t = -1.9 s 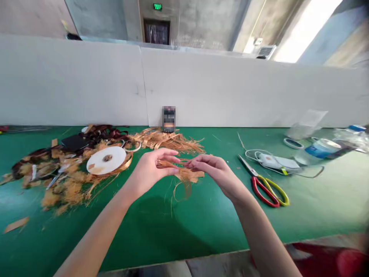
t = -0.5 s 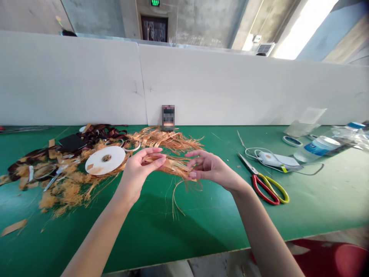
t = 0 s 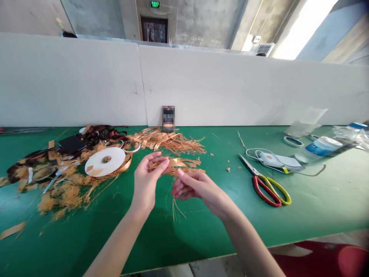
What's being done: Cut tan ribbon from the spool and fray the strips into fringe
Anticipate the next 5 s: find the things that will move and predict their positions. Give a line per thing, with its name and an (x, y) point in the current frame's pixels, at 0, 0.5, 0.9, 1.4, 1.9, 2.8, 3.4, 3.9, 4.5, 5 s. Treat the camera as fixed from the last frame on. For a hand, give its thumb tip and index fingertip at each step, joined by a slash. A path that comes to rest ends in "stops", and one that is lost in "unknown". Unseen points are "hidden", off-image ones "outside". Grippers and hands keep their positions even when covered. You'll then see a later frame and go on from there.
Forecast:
frayed tan ribbon strip: (173, 168) (172, 178) (173, 177) (174, 177) (180, 170) (180, 171) (177, 168) (180, 166) (174, 168) (178, 171)
left hand: (169, 159)/(160, 154) (176, 166)/(177, 168) (175, 167)/(174, 168) (178, 172)/(176, 171) (180, 172)/(179, 165) (177, 176)/(177, 170) (177, 170)/(168, 171) (128, 156)/(120, 157) (178, 169)/(180, 176) (167, 172)/(168, 182)
right hand: (179, 167)/(178, 185) (179, 170)/(180, 176) (180, 169)/(180, 176) (201, 161)/(200, 169) (182, 172)/(181, 174) (186, 173)/(186, 177) (173, 177)/(174, 177) (194, 164)/(195, 169) (181, 168)/(188, 177) (190, 169)/(192, 176)

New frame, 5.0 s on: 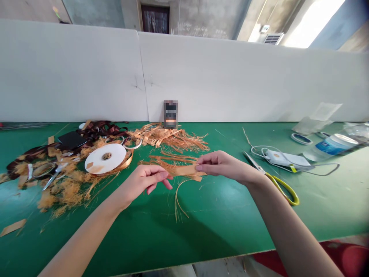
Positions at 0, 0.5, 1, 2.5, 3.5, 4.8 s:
frayed tan ribbon strip: (182, 170) (190, 170) (183, 151) (178, 156) (179, 159) (174, 158)
left hand: (170, 172)/(171, 182) (185, 172)/(184, 171) (181, 155)/(179, 151) (179, 159)/(183, 157) (179, 160)/(184, 158) (176, 156)/(176, 155)
right hand: (195, 168)/(196, 176) (200, 160)/(201, 165) (183, 151)/(181, 157) (190, 150)/(191, 156) (184, 165)/(185, 174) (203, 179)/(205, 183)

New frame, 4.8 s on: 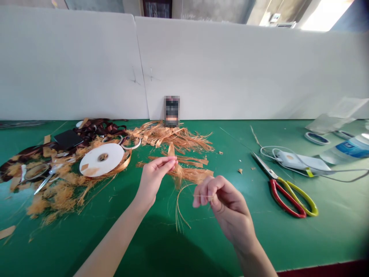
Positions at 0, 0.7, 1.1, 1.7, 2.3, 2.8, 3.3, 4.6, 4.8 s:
frayed tan ribbon strip: (174, 163) (172, 160) (178, 153) (169, 142) (176, 152) (171, 160) (174, 162) stops
left hand: (177, 161)/(177, 159) (174, 158)/(174, 154) (185, 156)/(185, 151) (171, 141)/(170, 140) (182, 158)/(181, 150) (174, 168)/(176, 159) (177, 171)/(179, 161) stops
right hand: (209, 194)/(211, 201) (201, 160)/(202, 162) (206, 122)/(205, 137) (193, 139)/(200, 161) (210, 129)/(204, 141) (194, 163)/(196, 154) (221, 140)/(208, 139) (223, 140)/(212, 141) (209, 151)/(211, 142)

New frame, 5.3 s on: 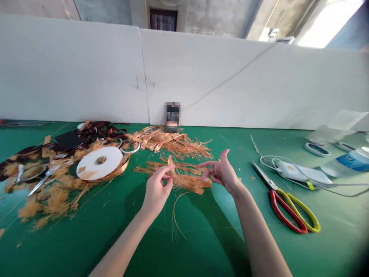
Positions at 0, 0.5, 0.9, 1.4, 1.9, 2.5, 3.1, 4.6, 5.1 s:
red and yellow handled scissors: (280, 195) (280, 195) (280, 195) (280, 195) (280, 195) (280, 195) (280, 195) (280, 196) (266, 188)
frayed tan ribbon strip: (172, 167) (176, 169) (172, 161) (175, 151) (168, 154) (172, 158) (159, 158) (157, 164) (161, 166)
left hand: (171, 178)/(175, 168) (174, 182)/(181, 172) (171, 173)/(177, 163) (171, 160)/(179, 147) (163, 162)/(172, 150) (167, 170)/(176, 157) (157, 164)/(159, 152) (159, 167)/(159, 165) (164, 166)/(164, 164)
right hand: (224, 148)/(203, 171) (207, 159)/(206, 145) (224, 147)/(222, 167) (192, 156)/(192, 158) (206, 147)/(207, 150) (205, 147)/(214, 156) (234, 138)/(241, 165) (271, 198)/(282, 200) unknown

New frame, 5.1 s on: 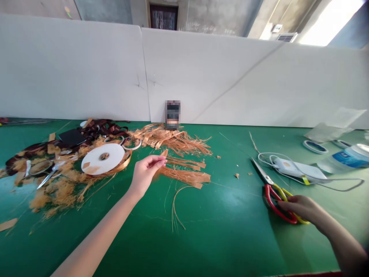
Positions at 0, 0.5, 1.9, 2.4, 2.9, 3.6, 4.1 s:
red and yellow handled scissors: (262, 182) (243, 171) (201, 182) (217, 185) (206, 189) (203, 187) (193, 178)
frayed tan ribbon strip: (162, 161) (160, 145) (152, 147) (150, 147) (155, 155) (155, 163) (149, 162)
left hand: (165, 161)/(165, 159) (163, 147)/(164, 144) (155, 146)/(159, 145) (152, 146)/(154, 137) (159, 158)/(161, 142) (161, 163)/(156, 134) (153, 160)/(146, 135)

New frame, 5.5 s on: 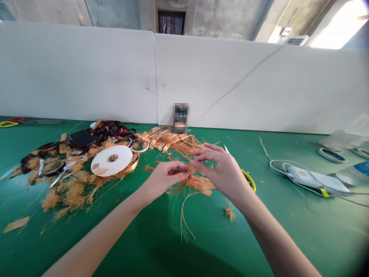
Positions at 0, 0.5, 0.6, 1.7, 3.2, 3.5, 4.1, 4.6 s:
red and yellow handled scissors: (245, 177) (245, 177) (245, 177) (236, 170) (234, 171) (231, 170) (233, 169) (235, 168)
frayed tan ribbon strip: (186, 175) (182, 169) (178, 169) (198, 187) (188, 185) stops
tuft of tan threads: (229, 213) (229, 213) (229, 213) (229, 213) (229, 213) (209, 227) (174, 252) hidden
left hand: (190, 174)/(193, 173) (172, 176)/(172, 160) (186, 185)/(189, 173) (196, 196)/(193, 177) (215, 274)/(220, 233) (247, 237)/(231, 203) outside/(196, 268) (70, 217)/(95, 208)
right hand: (191, 162)/(191, 165) (188, 155)/(188, 159) (184, 157)/(184, 160) (233, 189)/(225, 180) (235, 173)/(239, 168) (224, 168)/(227, 163) unknown

